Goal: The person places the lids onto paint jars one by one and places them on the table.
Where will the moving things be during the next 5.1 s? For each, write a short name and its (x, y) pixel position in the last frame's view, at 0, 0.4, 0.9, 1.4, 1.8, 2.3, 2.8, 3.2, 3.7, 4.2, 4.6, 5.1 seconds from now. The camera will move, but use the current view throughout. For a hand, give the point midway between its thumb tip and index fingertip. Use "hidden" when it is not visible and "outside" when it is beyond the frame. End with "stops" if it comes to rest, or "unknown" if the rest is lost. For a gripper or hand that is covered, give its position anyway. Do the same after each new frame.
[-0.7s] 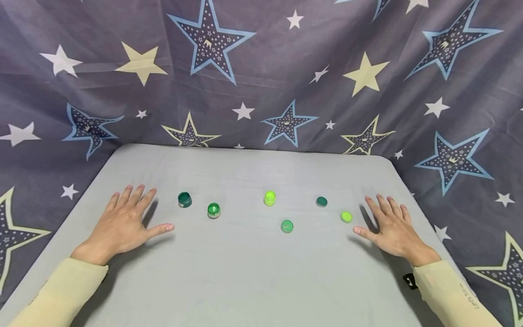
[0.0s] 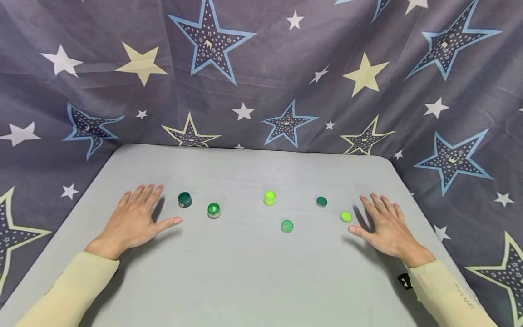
left hand: (165, 202) (170, 200) (174, 197) (177, 197) (178, 195) (179, 197) (181, 201) (181, 200) (180, 202) (181, 203) (185, 203) (191, 203)

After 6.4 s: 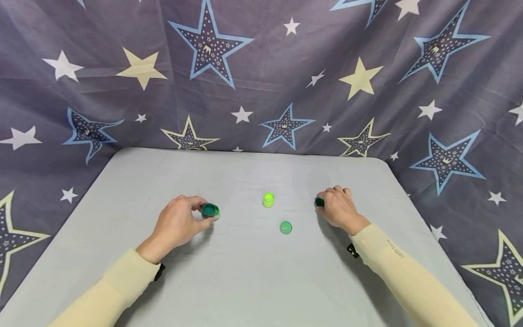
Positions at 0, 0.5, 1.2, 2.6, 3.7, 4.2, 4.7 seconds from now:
dark green paint jar: (208, 212) (213, 214) (222, 220) (236, 230) (244, 239) (247, 242) (248, 245)
dark green lid: (320, 202) (319, 202) (318, 203) (309, 210) (296, 219) (291, 224) (287, 227)
left hand: (206, 214) (211, 216) (220, 223) (235, 235) (242, 245) (244, 247) (245, 249)
right hand: (310, 203) (310, 203) (308, 204) (299, 210) (286, 220) (281, 224) (277, 229)

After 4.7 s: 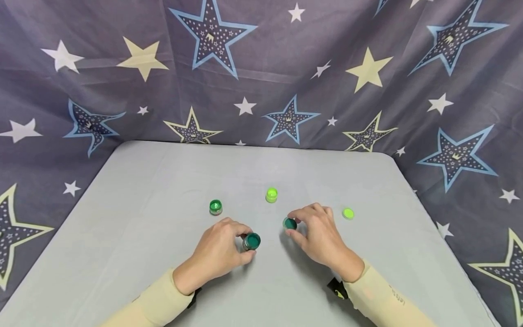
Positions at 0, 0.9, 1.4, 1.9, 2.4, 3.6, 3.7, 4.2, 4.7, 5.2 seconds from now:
dark green paint jar: (251, 242) (256, 247) stops
dark green lid: (290, 224) (283, 232) (280, 236) (278, 240) (273, 245) (266, 250) stops
left hand: (247, 246) (252, 250) (252, 250) (255, 253) stops
right hand: (280, 226) (272, 234) (269, 238) (266, 241) (262, 247) (257, 252) stops

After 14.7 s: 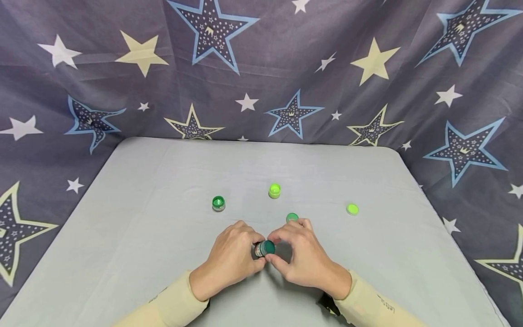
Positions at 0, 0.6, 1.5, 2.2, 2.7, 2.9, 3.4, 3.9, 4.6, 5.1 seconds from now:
dark green paint jar: (260, 249) (260, 249) (260, 249) (260, 249) (260, 248) (260, 247) (254, 237) (238, 225) (208, 202) (191, 192)
dark green lid: (269, 247) (269, 246) (268, 247) (268, 246) (268, 246) (268, 245) (260, 233) (242, 220) (210, 198) (193, 187)
left hand: (258, 251) (258, 251) (258, 250) (258, 251) (258, 251) (257, 249) (251, 239) (235, 227) (207, 202) (191, 192)
right hand: (260, 250) (261, 250) (261, 249) (260, 249) (260, 249) (261, 247) (268, 240) (274, 240) (284, 234) (291, 233)

